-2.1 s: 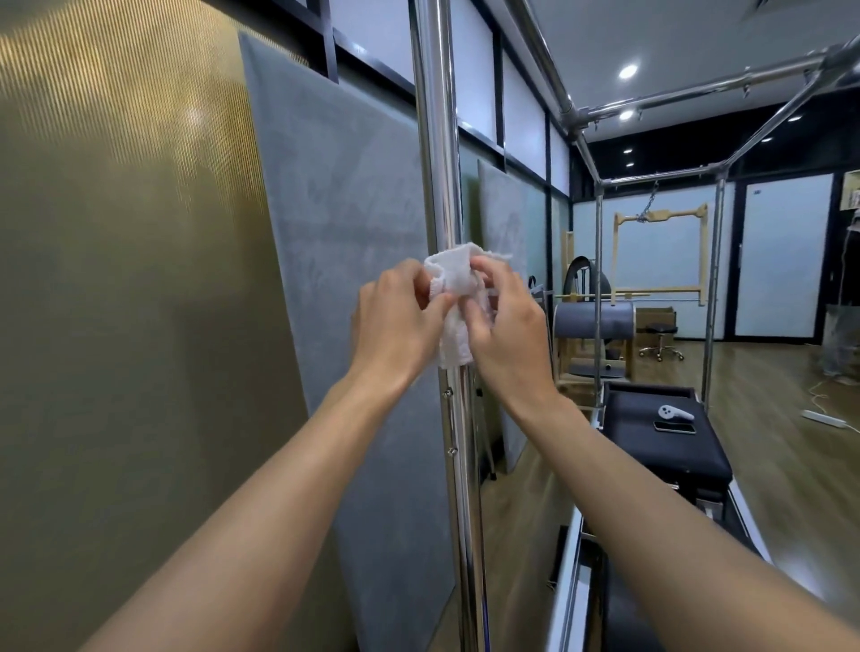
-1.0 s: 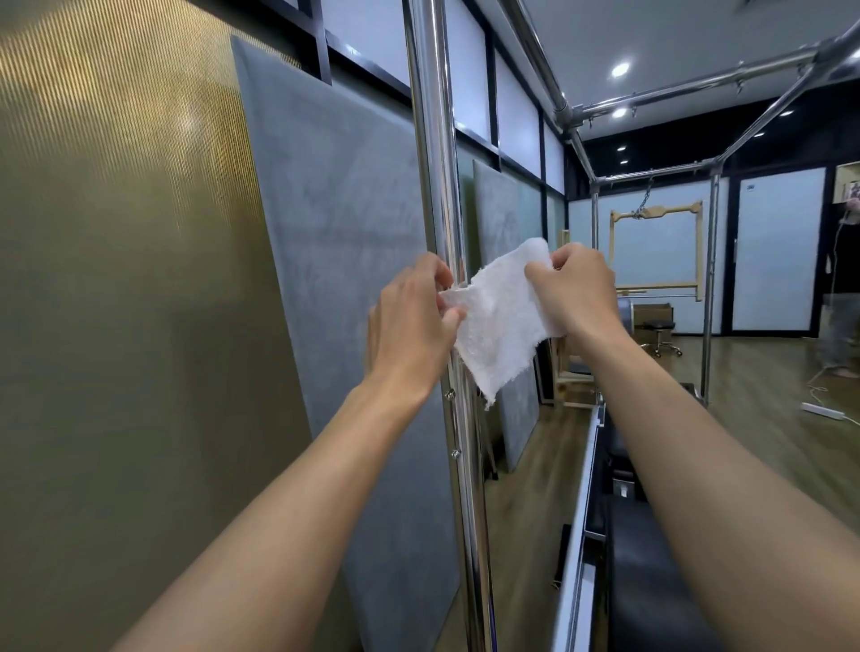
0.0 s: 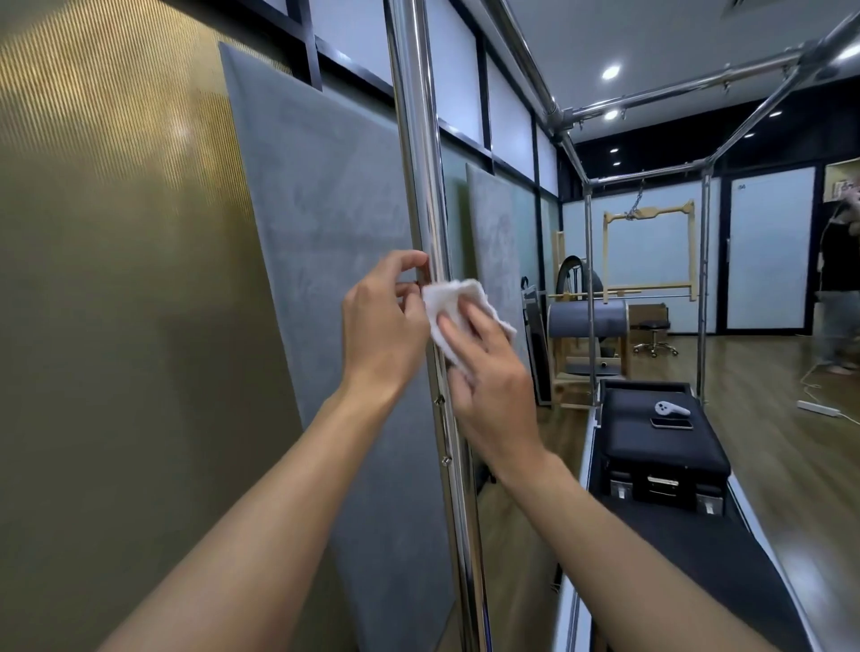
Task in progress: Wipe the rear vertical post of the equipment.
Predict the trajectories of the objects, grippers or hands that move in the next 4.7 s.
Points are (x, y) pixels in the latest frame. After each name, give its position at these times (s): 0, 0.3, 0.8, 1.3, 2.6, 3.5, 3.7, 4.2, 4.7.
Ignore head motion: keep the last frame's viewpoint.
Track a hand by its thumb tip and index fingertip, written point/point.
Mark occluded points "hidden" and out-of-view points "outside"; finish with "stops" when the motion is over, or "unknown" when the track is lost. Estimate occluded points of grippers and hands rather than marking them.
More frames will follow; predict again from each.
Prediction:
white cleaning cloth: (454, 309) (452, 350) (441, 376) (437, 371) (446, 456) (460, 482) (461, 409) (471, 402) (476, 456)
left hand: (407, 290)/(429, 257) (432, 284)/(442, 276) (433, 318)/(432, 293) (420, 319)/(424, 305) (433, 343)/(429, 279) (432, 362)/(428, 306) (435, 367)/(430, 308) (433, 391)/(434, 319) (428, 396)/(431, 326)
right hand: (456, 362)/(443, 309) (453, 339)/(457, 308) (437, 343)/(452, 299) (435, 376)/(460, 335) (472, 448)/(460, 427) (485, 466)/(471, 441) (478, 390)/(471, 372) (480, 383)/(470, 371) (484, 435)/(475, 421)

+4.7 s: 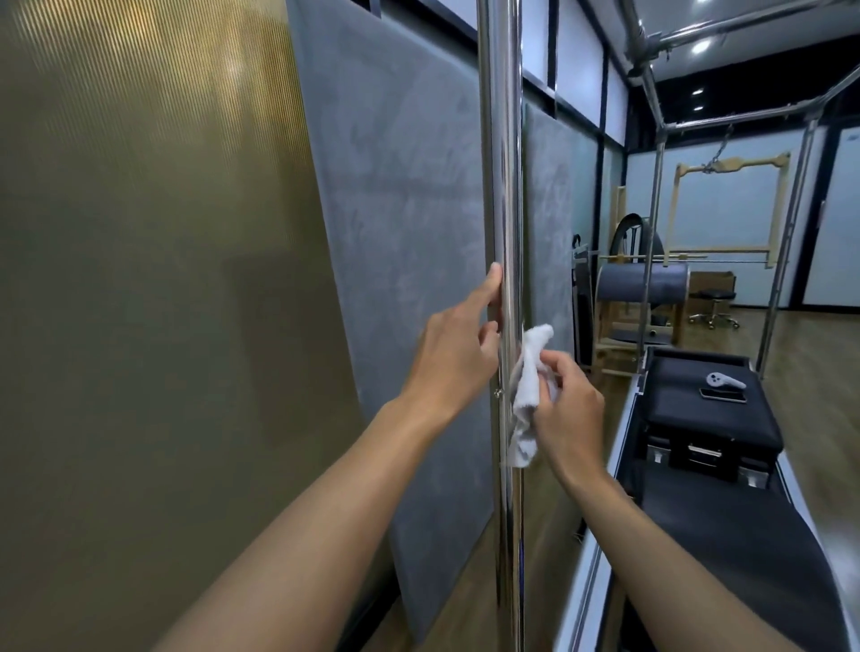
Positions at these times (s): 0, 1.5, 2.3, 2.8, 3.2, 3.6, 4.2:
white cleaning cloth: (527, 393) (514, 421) (501, 439) (506, 453) (506, 493) (500, 489) (505, 477)
left hand: (487, 328)/(496, 259) (480, 362)/(493, 282) (490, 378)/(497, 297) (487, 401)/(500, 373) (493, 422)/(499, 407) (484, 401)/(485, 434) (486, 426)/(512, 438)
right hand: (536, 374)/(528, 360) (531, 405)/(526, 382) (519, 424)/(525, 419) (523, 434)/(525, 416) (518, 477)/(525, 468) (518, 490)/(509, 475) (517, 485)/(509, 469)

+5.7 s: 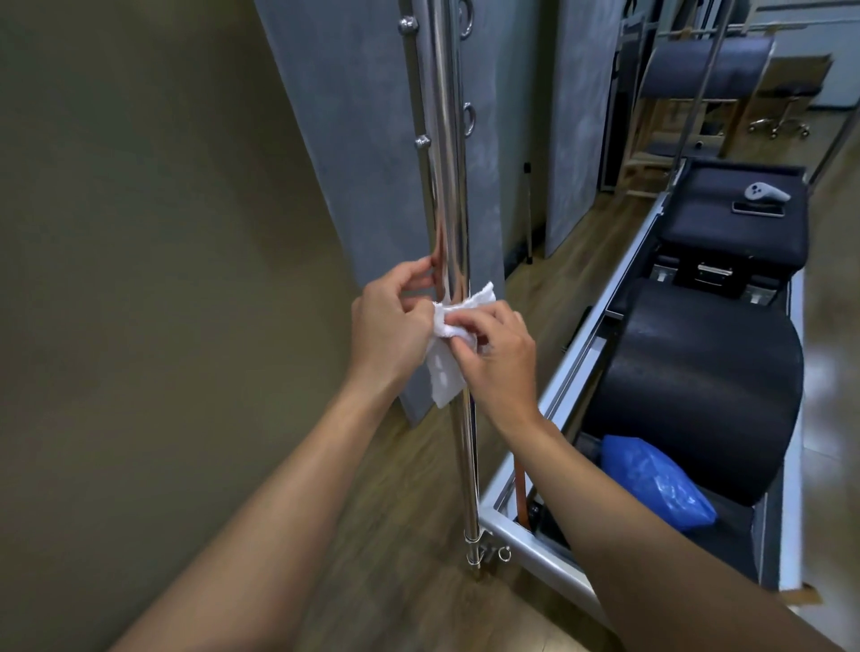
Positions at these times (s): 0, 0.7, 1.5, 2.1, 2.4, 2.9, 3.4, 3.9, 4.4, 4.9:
white cleaning cloth: (449, 343) (450, 323) (450, 331) (456, 395) (460, 430) (461, 445) (464, 450) (466, 474) stops
left hand: (423, 306)/(439, 260) (431, 307)/(422, 295) (445, 335)/(444, 319) (450, 401)/(449, 385) (462, 437)/(456, 431) (465, 438)/(453, 440) (456, 442)/(453, 459) (462, 455)/(457, 473) (455, 466)/(458, 457) (467, 478)/(462, 481)
right hand: (451, 330)/(447, 317) (461, 320)/(469, 312) (463, 338)/(468, 330) (467, 414)/(472, 393) (471, 446)/(477, 426) (472, 449)/(476, 432) (462, 457)/(469, 438) (472, 469)/(478, 451) (475, 468)/(475, 457) (469, 483)/(474, 468)

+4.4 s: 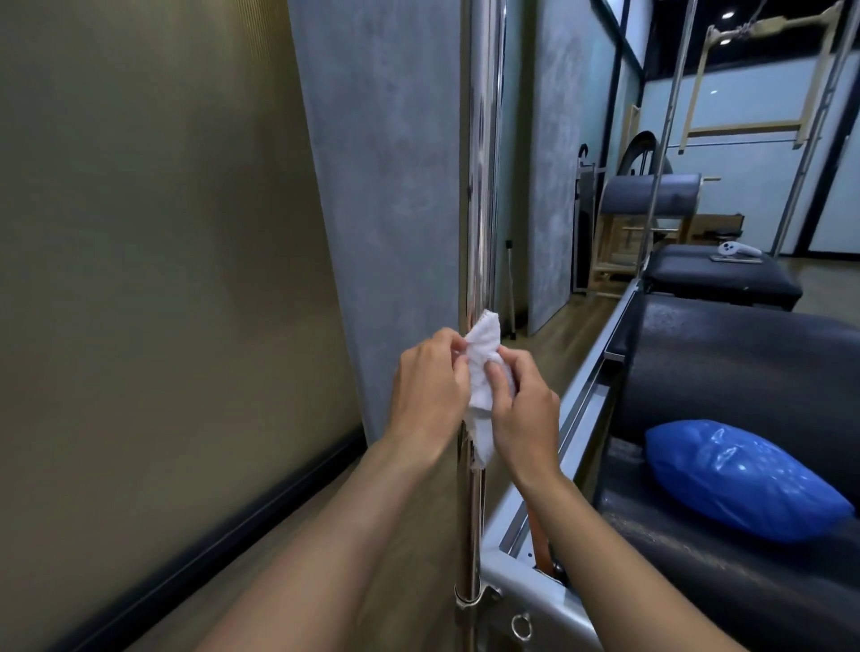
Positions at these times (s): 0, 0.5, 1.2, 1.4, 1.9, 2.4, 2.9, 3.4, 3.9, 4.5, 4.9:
white cleaning cloth: (481, 379) (473, 391) (472, 399) (473, 428) (471, 475) (465, 520) (467, 514) (469, 526) (469, 585) stops
left hand: (460, 351)/(464, 345) (476, 388)/(468, 403) (464, 406)/(467, 414) (471, 428)/(469, 430) (466, 475)/(467, 469) (457, 517)/(464, 525) (459, 522)/(463, 527) (461, 534)/(456, 519) (467, 580)/(453, 581) (460, 583)/(454, 591) (448, 585)/(452, 600)
right hand: (491, 362)/(489, 354) (480, 404)/(488, 378) (477, 424)/(478, 396) (479, 445)/(482, 417) (476, 490)/(485, 467) (467, 527)/(471, 511) (471, 533)/(479, 516) (473, 543)/(482, 526) (480, 574)/(480, 565) (464, 588)/(478, 581) (461, 593)/(472, 597)

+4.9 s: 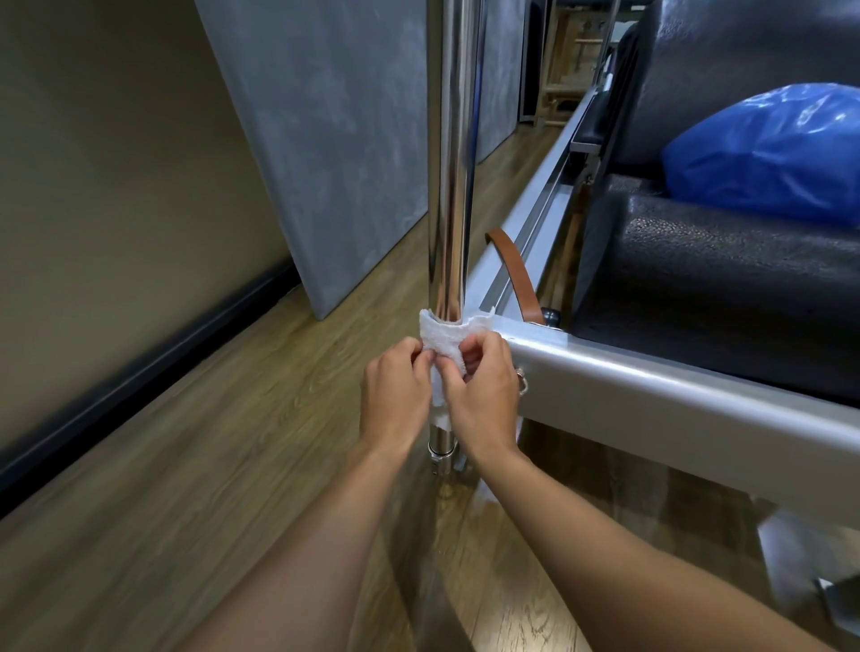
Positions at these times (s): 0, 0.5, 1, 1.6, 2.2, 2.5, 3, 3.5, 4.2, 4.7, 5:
white cleaning cloth: (447, 343) (445, 343) (444, 354) (442, 373) (444, 384) (431, 383) (435, 368) (441, 373) (447, 404) (440, 418) (440, 435)
left hand: (421, 345)/(427, 363) (416, 352)/(421, 375) (431, 361)/(426, 396) (423, 379)/(427, 384) (414, 380)/(421, 375) (416, 374)/(415, 396) (418, 368)/(433, 363) (422, 379)/(434, 376) (438, 421)/(442, 427) (442, 456)/(431, 401) (445, 474)/(430, 415)
right hand: (440, 351)/(455, 351) (433, 353)/(452, 356) (448, 362)/(463, 356) (439, 383)/(450, 377) (436, 393)/(447, 395) (431, 394)/(441, 401) (433, 388)/(439, 395) (443, 390)/(445, 398) (463, 401)/(460, 398) (447, 415)/(447, 413) (452, 432)/(450, 446)

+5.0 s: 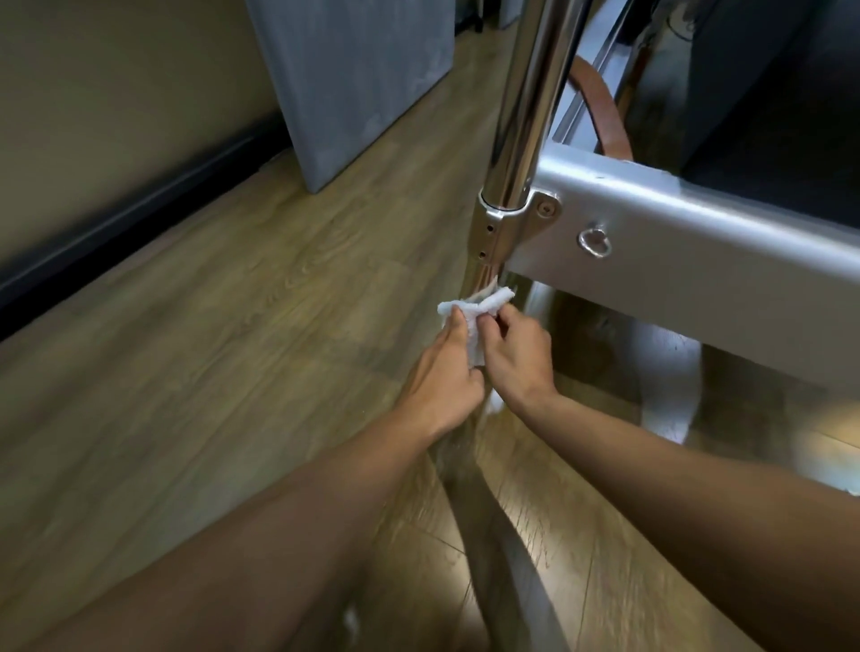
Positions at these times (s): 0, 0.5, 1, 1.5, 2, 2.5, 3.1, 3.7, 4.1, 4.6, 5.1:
white cleaning cloth: (473, 316) (479, 304) (472, 325) (474, 310) (470, 322) (464, 337) (458, 346) (461, 339) (462, 349) (469, 344) (468, 344)
left hand: (479, 360)/(462, 291) (472, 346)/(458, 280) (483, 371)/(455, 303) (483, 367)/(455, 290) (472, 368)/(452, 303) (478, 394)/(451, 322) (472, 383)/(448, 332) (451, 374)/(468, 330) (454, 385)/(454, 345) (465, 377)/(453, 328) (472, 387)/(450, 329)
right hand: (488, 313)/(483, 330) (487, 303)/(491, 305) (478, 332)/(466, 342) (478, 320)/(470, 329) (468, 337)/(466, 339) (471, 344)/(469, 337) (459, 362)/(461, 369) (444, 348)/(449, 368) (447, 355)/(451, 366) (485, 343)/(484, 338) (486, 342)/(470, 341)

